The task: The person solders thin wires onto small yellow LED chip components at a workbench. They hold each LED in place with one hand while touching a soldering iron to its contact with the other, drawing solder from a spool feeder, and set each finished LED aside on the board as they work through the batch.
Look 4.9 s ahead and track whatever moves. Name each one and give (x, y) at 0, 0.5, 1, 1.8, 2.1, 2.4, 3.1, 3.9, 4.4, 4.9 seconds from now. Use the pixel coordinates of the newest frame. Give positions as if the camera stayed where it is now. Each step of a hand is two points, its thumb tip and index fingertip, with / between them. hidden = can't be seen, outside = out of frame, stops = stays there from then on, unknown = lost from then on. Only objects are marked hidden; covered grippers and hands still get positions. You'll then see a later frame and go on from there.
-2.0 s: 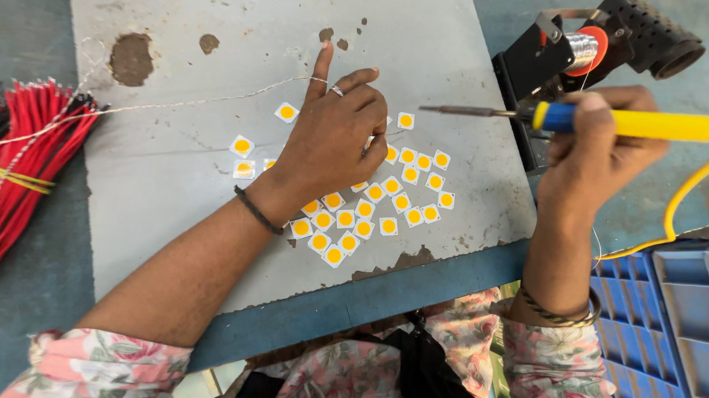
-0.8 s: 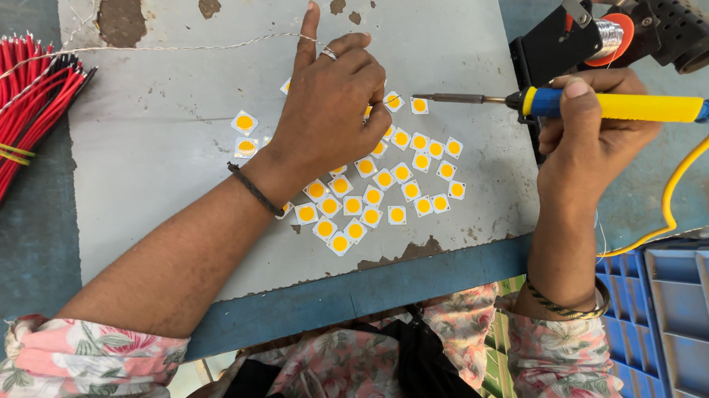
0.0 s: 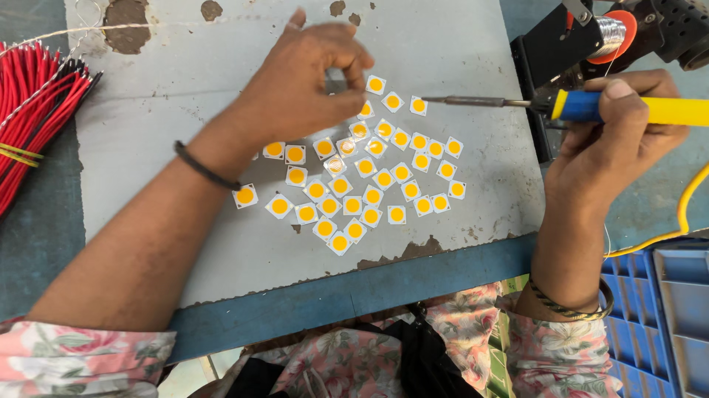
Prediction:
yellow and blue soldering iron: (580, 106) (531, 105) (529, 102) (526, 104) (524, 103) (524, 103) (523, 98) (550, 111) (534, 110) (530, 111)
long strand of solder wire: (177, 25) (189, 36) (186, 35) (183, 36) (184, 35) (184, 36) (185, 37) (184, 48) stops
left hand: (357, 98)/(345, 96) (348, 115)/(337, 115) (348, 119)/(339, 117) (346, 117)/(338, 117) (347, 118)/(339, 117) (348, 119)/(340, 118) (347, 120)/(337, 118) (359, 128)/(348, 127) (356, 133)/(346, 132) (354, 134)/(347, 135)
right hand: (617, 85)/(598, 102) (555, 85)/(540, 100) (554, 84)/(539, 97) (550, 82)/(536, 95) (549, 82)/(534, 97) (548, 83)/(533, 97) (547, 74)/(532, 96) (578, 91)/(566, 106) (558, 85)/(547, 102) (556, 87)/(544, 106)

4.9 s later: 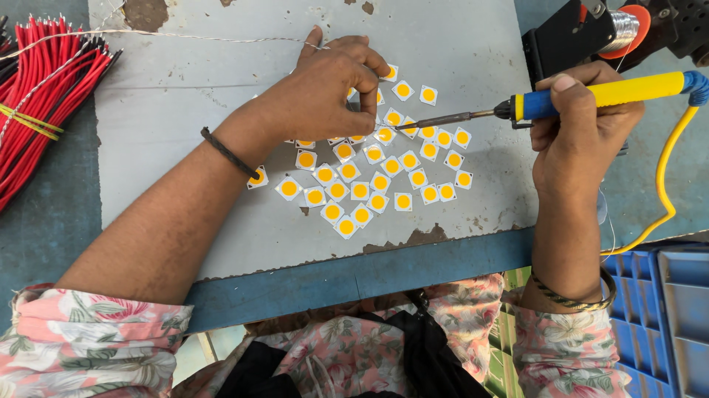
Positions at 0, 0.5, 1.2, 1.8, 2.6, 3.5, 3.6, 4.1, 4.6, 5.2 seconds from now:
yellow and blue soldering iron: (539, 105) (538, 105) (556, 100) (555, 100) (593, 111) (578, 109) (588, 108) (629, 145) (571, 186) (564, 194)
long strand of solder wire: (199, 38) (198, 38) (201, 53) (201, 55) (215, 93) (209, 91) (199, 73) (191, 113) (252, 96) (261, 95)
left hand: (362, 124)/(355, 126) (363, 126)/(355, 125) (381, 123)/(370, 122) (381, 121)/(371, 120) (415, 128)/(410, 126) (412, 124)/(406, 123) (411, 102)/(405, 100) (421, 121)/(420, 123) (423, 127)/(415, 125) (418, 136)/(410, 133)
right hand: (567, 81)/(553, 100) (568, 87)/(558, 100) (585, 77)/(578, 92) (586, 77)/(575, 93) (631, 91)/(617, 106) (614, 87)/(606, 102) (628, 84)/(614, 104) (671, 148)/(637, 146) (603, 180)/(589, 184) (599, 186)/(584, 195)

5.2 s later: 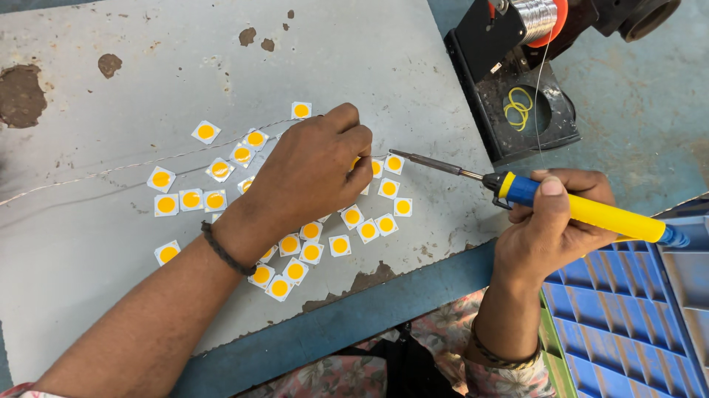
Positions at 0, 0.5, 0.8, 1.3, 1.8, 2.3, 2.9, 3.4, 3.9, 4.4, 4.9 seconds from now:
yellow and blue soldering iron: (525, 192) (526, 189) (525, 187) (540, 209) (535, 208) (542, 215) (539, 213) (541, 210) (526, 191) (520, 187) (521, 193)
long strand of solder wire: (183, 155) (182, 159) (181, 159) (187, 167) (187, 167) (189, 169) (189, 167) (189, 168) (180, 146) (179, 148) (164, 141)
left hand: (362, 159)/(353, 157) (363, 161)/(357, 158) (367, 158)/(359, 156) (378, 172)/(369, 169) (375, 172)/(367, 170) (376, 179)/(367, 175) (378, 179)/(373, 174) (380, 177)/(374, 176) (364, 163)/(354, 163) (363, 158)/(357, 159) (349, 166)/(342, 162)
right hand: (557, 180)/(546, 189) (558, 178)/(547, 187) (557, 177)/(549, 186) (575, 202)/(560, 204) (568, 203)/(556, 204) (581, 208)/(567, 211) (574, 205)/(564, 208) (575, 199)/(559, 206) (558, 181)/(550, 189) (553, 172)/(543, 178) (554, 183)/(550, 184)

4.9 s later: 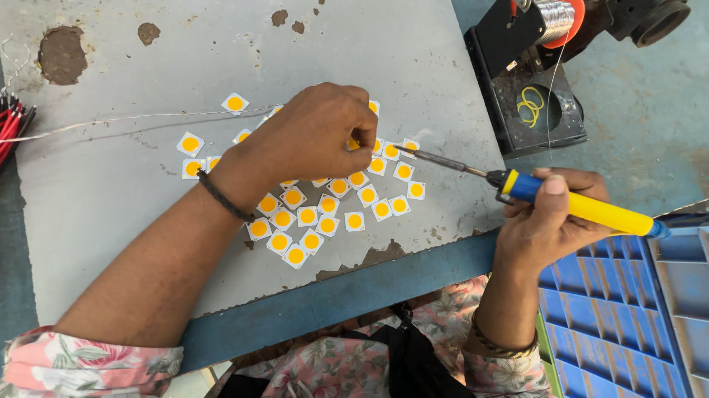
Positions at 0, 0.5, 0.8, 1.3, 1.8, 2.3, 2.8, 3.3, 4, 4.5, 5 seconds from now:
yellow and blue soldering iron: (526, 189) (516, 189) (517, 187) (520, 188) (532, 187) (516, 170) (514, 167) (528, 177) (519, 180) (542, 203) (529, 200)
long strand of solder wire: (188, 114) (188, 114) (187, 113) (185, 100) (180, 102) (166, 101) (162, 101) (171, 113) (172, 111) (178, 127) (181, 131)
left hand: (362, 153)/(355, 149) (363, 152)/(359, 148) (368, 151)/(359, 146) (348, 149)/(344, 145) (353, 144)/(352, 139) (358, 142)/(353, 139) (360, 140)/(353, 137) (367, 150)/(361, 146) (365, 148)/(357, 146) (377, 162)/(369, 155) (371, 167)/(366, 164)
right hand: (559, 180)/(555, 182) (545, 178)/(535, 183) (549, 178)/(538, 182) (550, 178)/(540, 183) (566, 182)/(554, 183) (545, 153)/(538, 165) (540, 151)/(534, 164) (560, 164)/(556, 173) (548, 164)/(546, 175) (579, 189)/(569, 198) (566, 187)/(556, 196)

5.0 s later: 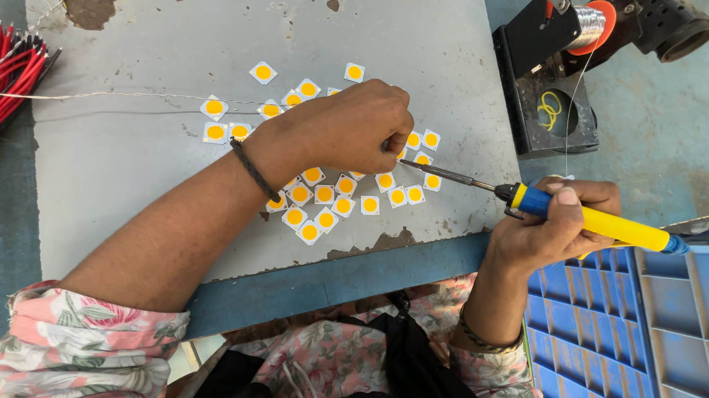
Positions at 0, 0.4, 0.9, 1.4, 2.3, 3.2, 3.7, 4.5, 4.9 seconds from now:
yellow and blue soldering iron: (536, 202) (535, 200) (546, 198) (534, 140) (586, 150) (601, 219) (599, 218) (579, 194) (573, 193)
long strand of solder wire: (197, 97) (198, 97) (73, 52) (79, 85) (94, 159) (194, 143) (245, 147) (232, 136) (231, 137)
left hand: (384, 156)/(379, 153) (383, 155)/(378, 154) (340, 16)/(335, 8) unknown
right hand: (574, 193)/(562, 201) (569, 192)/(562, 200) (583, 201)/(570, 197) (538, 166)/(558, 124) (491, 188)/(575, 168) (591, 251)/(634, 208) (632, 220)/(633, 214) (605, 185)/(621, 187) (599, 183)/(614, 185)

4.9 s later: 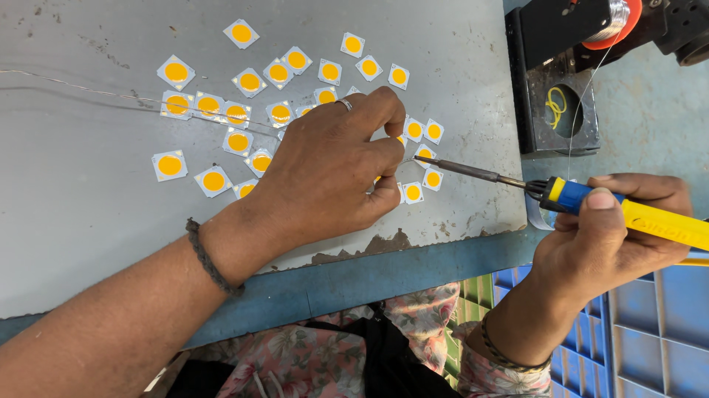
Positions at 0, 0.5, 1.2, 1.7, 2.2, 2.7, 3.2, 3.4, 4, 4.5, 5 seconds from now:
yellow and blue soldering iron: (574, 198) (605, 214) (593, 222) (590, 221) (585, 235) (572, 235) (588, 257) (576, 252) (575, 249) (568, 237) (558, 233)
long strand of solder wire: (199, 111) (209, 122) (205, 139) (206, 139) (201, 119) (200, 122) (200, 119) (199, 120) (198, 121) (192, 103) (191, 102)
left hand: (386, 178)/(373, 176) (404, 184)/(390, 180) (403, 189)/(390, 183) (404, 188)/(394, 181) (391, 182)/(380, 183) (395, 186)/(383, 186) (390, 194)/(381, 194) (390, 192)/(381, 193) (394, 192)/(382, 192) (376, 178)/(369, 174) (375, 179)/(370, 176)
right hand: (605, 190)/(616, 192) (641, 212)/(647, 212) (621, 216)/(633, 221) (622, 217)/(634, 220) (616, 234)/(624, 233) (604, 233)/(610, 234) (624, 259)/(640, 254) (612, 256)/(632, 254) (612, 250)/(621, 250) (602, 239)/(611, 232) (588, 234)/(595, 229)

